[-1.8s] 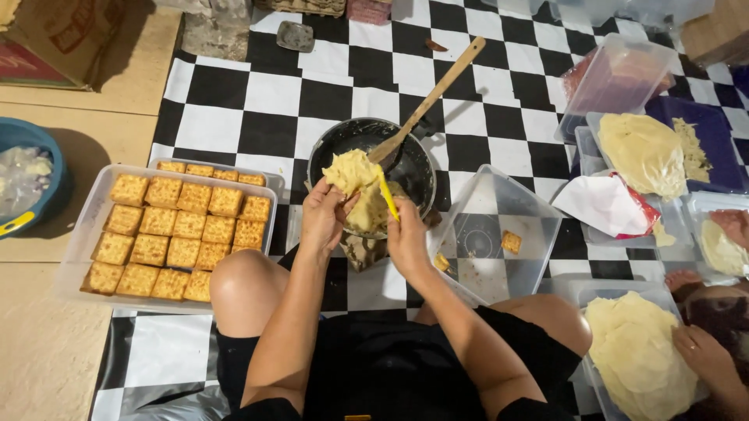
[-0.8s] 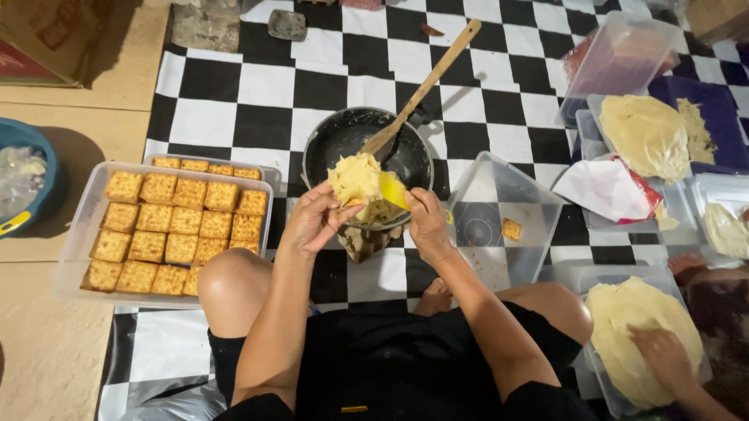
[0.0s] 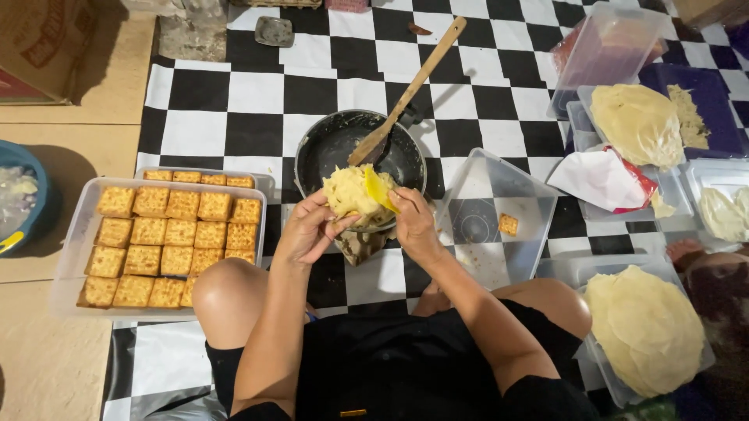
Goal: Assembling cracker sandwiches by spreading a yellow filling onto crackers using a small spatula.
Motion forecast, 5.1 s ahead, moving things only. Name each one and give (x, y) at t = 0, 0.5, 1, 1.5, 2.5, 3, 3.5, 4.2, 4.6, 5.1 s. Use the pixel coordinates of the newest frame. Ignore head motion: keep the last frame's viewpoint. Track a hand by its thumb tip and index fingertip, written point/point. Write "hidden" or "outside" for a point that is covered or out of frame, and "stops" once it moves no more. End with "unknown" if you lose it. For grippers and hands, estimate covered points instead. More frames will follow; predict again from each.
small yellow spatula: (385, 198) (384, 203) (383, 220) stops
square cracker spread with yellow filling: (352, 194) (337, 188) (321, 190) (332, 174) (378, 184) (379, 192) (384, 187) (389, 191) stops
square golden cracker: (508, 223) (508, 223) (508, 223) (505, 204) (466, 177) (407, 198) (394, 195) (404, 196) stops
left hand: (334, 215)/(342, 185) (322, 212)/(326, 183) (309, 229)/(312, 183) (321, 204)/(324, 171) (365, 201)/(369, 176) (368, 184)/(373, 184) (400, 200)/(384, 185) (400, 206)/(384, 186) (402, 201)/(387, 191) (401, 199)/(385, 189)
right hand: (395, 207)/(388, 192) (390, 204)/(397, 193) (461, 181)/(461, 181) (509, 211)/(512, 196) (470, 177)/(475, 158) (418, 195)/(431, 176) (400, 202)/(421, 170) (402, 210)/(406, 189) (403, 207)/(407, 190) (400, 212)/(409, 195)

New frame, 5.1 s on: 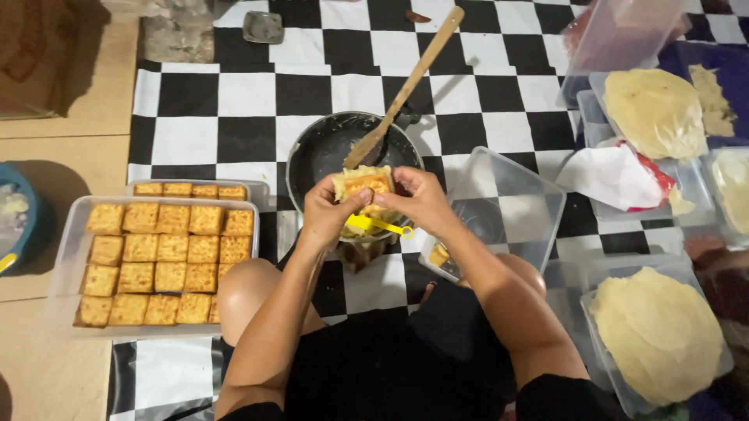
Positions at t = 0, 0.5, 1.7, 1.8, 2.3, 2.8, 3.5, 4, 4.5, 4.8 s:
small yellow spatula: (374, 223) (374, 223) (371, 219) (373, 220) (405, 154) (390, 176) (378, 187) (380, 187) (386, 181) (391, 177)
square cracker spread with yellow filling: (363, 184) (364, 182) (330, 182) (332, 183) (336, 181) (339, 181) (344, 193) (346, 193) (346, 190) (348, 185)
square golden cracker: (366, 188) (366, 186) (338, 183) (339, 185) (342, 185) (345, 186) (348, 198) (349, 197) (349, 196) (353, 191)
left hand: (374, 192)/(359, 183) (374, 200)/(359, 183) (351, 184)/(334, 185) (354, 187)/(335, 186) (352, 188)/(338, 177) (355, 188)/(335, 164) (357, 199)/(349, 178) stops
right hand: (375, 206)/(384, 188) (373, 205)/(381, 188) (404, 226)/(398, 219) (393, 226)/(390, 217) (415, 180)/(410, 175) (398, 186)/(398, 187) (380, 191)/(395, 195) (383, 191)/(397, 195) (390, 185)/(403, 189) (393, 182)/(406, 186)

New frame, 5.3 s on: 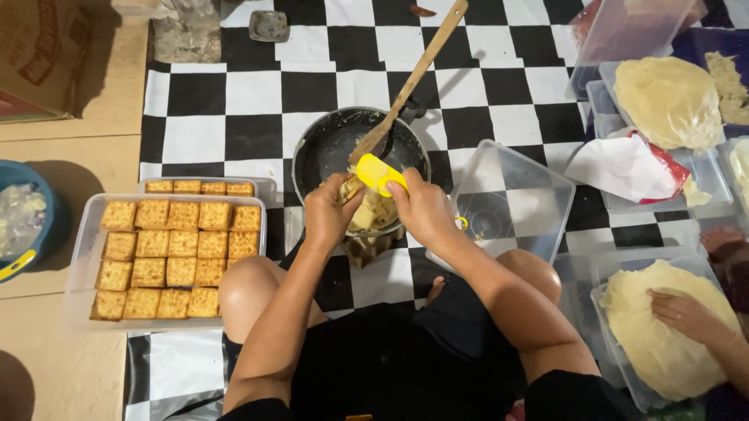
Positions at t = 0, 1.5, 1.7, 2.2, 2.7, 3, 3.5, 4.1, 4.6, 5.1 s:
small yellow spatula: (389, 179) (391, 183) (397, 180) (394, 181) (390, 184) (397, 180) (411, 202) (405, 188) (395, 184) (413, 203)
square cracker spread with yellow filling: (350, 186) (352, 188) (351, 187) (351, 186) (349, 189) (354, 185) (328, 183) (346, 180) (350, 190) (338, 193)
square golden cracker: (353, 192) (356, 194) (355, 192) (355, 191) (352, 195) (357, 193) (326, 179) (348, 186) (353, 196) (335, 188)
left hand: (363, 195)/(354, 178) (368, 203)/(355, 186) (363, 200)/(351, 185) (366, 196)/(352, 183) (366, 196)/(352, 184) (365, 195)/(353, 183) (341, 181)/(322, 179) (356, 194)/(345, 179) (358, 199)/(350, 185) (354, 191)/(332, 184)
right hand: (390, 185)/(404, 189) (392, 187)/(404, 193) (399, 182)/(408, 187) (398, 184)/(408, 190) (391, 188)/(401, 194) (400, 183)/(412, 188) (415, 202)/(422, 210) (404, 190)/(420, 196) (395, 186)/(409, 191) (417, 203)/(423, 214)

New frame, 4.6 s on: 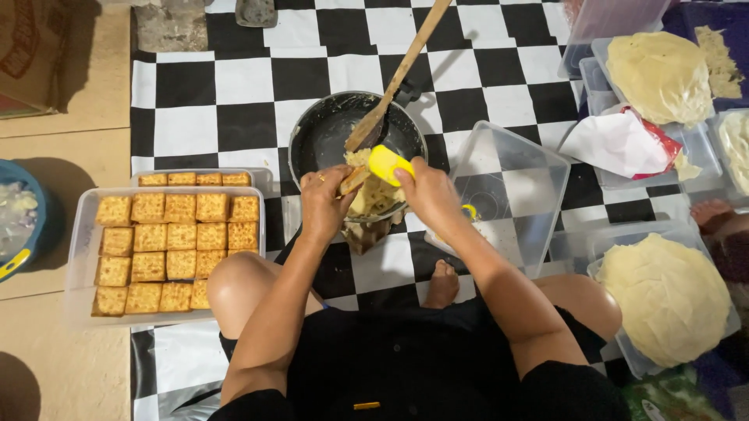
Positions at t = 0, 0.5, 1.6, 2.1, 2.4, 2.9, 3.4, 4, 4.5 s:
small yellow spatula: (398, 170) (415, 190) (392, 177) (420, 186) (435, 186) (380, 182) (409, 178) (437, 197) (396, 176)
square cracker spread with yellow filling: (352, 177) (339, 179) (351, 182) (333, 177) (337, 171) (346, 185) (359, 184) (339, 184) (352, 184)
square golden cracker: (356, 182) (337, 175) (355, 188) (329, 172) (340, 177) (349, 191) (363, 190) (337, 180) (356, 190)
left hand: (361, 186)/(352, 172) (356, 178)/(334, 171) (363, 187)/(357, 172) (340, 166)/(329, 166) (357, 178)/(341, 166) (359, 187)/(353, 171) (373, 188)/(360, 175) (357, 189)/(333, 179) (368, 194)/(360, 176)
right hand: (398, 171)/(412, 177) (419, 189)/(425, 201) (392, 178)/(405, 184) (420, 184)/(428, 193) (437, 186)/(449, 192) (381, 184)/(396, 189) (408, 177)/(419, 188) (438, 196)/(449, 203) (398, 176)/(409, 188)

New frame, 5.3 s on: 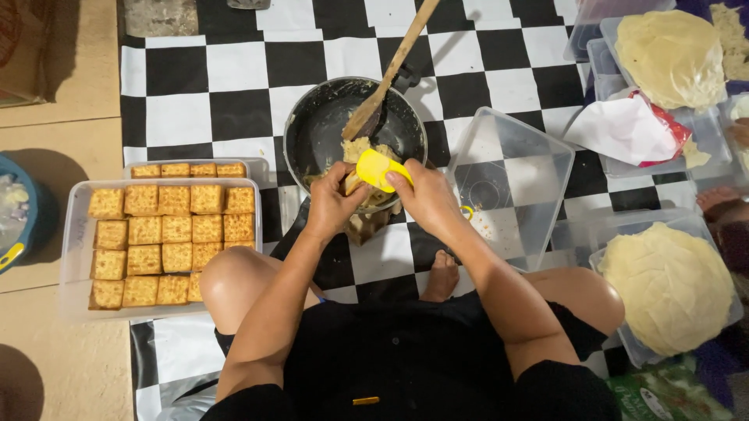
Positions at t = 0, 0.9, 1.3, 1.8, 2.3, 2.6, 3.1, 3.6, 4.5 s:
small yellow spatula: (389, 174) (399, 164) (403, 167) (389, 175) (393, 179) (389, 182) (417, 172) (441, 172) (407, 167)
square cracker spread with yellow filling: (352, 180) (368, 185) (356, 173) (352, 178) (353, 180) (351, 184) (356, 172) (342, 165) (356, 177)
square golden cracker: (356, 186) (368, 191) (359, 179) (356, 184) (357, 186) (355, 190) (358, 178) (344, 171) (361, 181)
left hand: (368, 188)/(359, 172) (370, 199)/(372, 176) (364, 185)/(355, 165) (362, 188)/(355, 166) (363, 190)/(358, 171) (364, 191)/(358, 174) (361, 185)/(352, 169) (360, 173)/(345, 158) (370, 182)/(358, 174)
right hand: (390, 176)/(405, 185) (400, 166)/(423, 160) (402, 172)/(418, 180) (390, 179)/(407, 188) (394, 180)/(409, 190) (388, 185)/(405, 193) (419, 171)/(429, 177) (443, 171)/(452, 177) (408, 169)/(421, 174)

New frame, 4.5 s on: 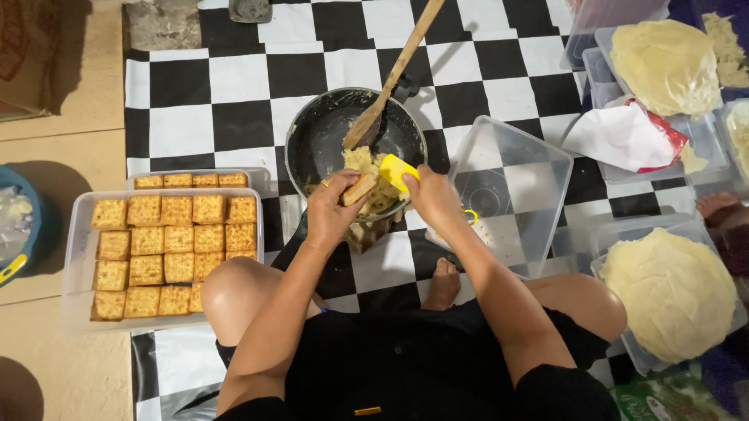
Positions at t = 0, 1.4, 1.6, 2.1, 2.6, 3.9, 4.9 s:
small yellow spatula: (405, 177) (384, 182) (396, 178) (422, 184) (383, 189) (405, 178) (425, 184)
square cracker spread with yellow filling: (356, 187) (345, 185) (353, 185) (340, 183) (345, 193) (343, 187) (338, 184)
square golden cracker: (360, 192) (349, 191) (356, 191) (342, 189) (348, 198) (346, 191) (337, 181)
left hand: (370, 192)/(358, 184) (359, 193)/(349, 177) (362, 193)/(353, 180) (359, 190)/(343, 177) (359, 197)/(348, 183) (361, 198)/(354, 180) (330, 174)/(337, 173)
right hand: (406, 178)/(419, 183) (386, 183)/(399, 190) (398, 179)/(412, 185) (424, 182)/(430, 192) (381, 193)/(398, 193) (405, 176)/(414, 187) (428, 183)/(435, 191)

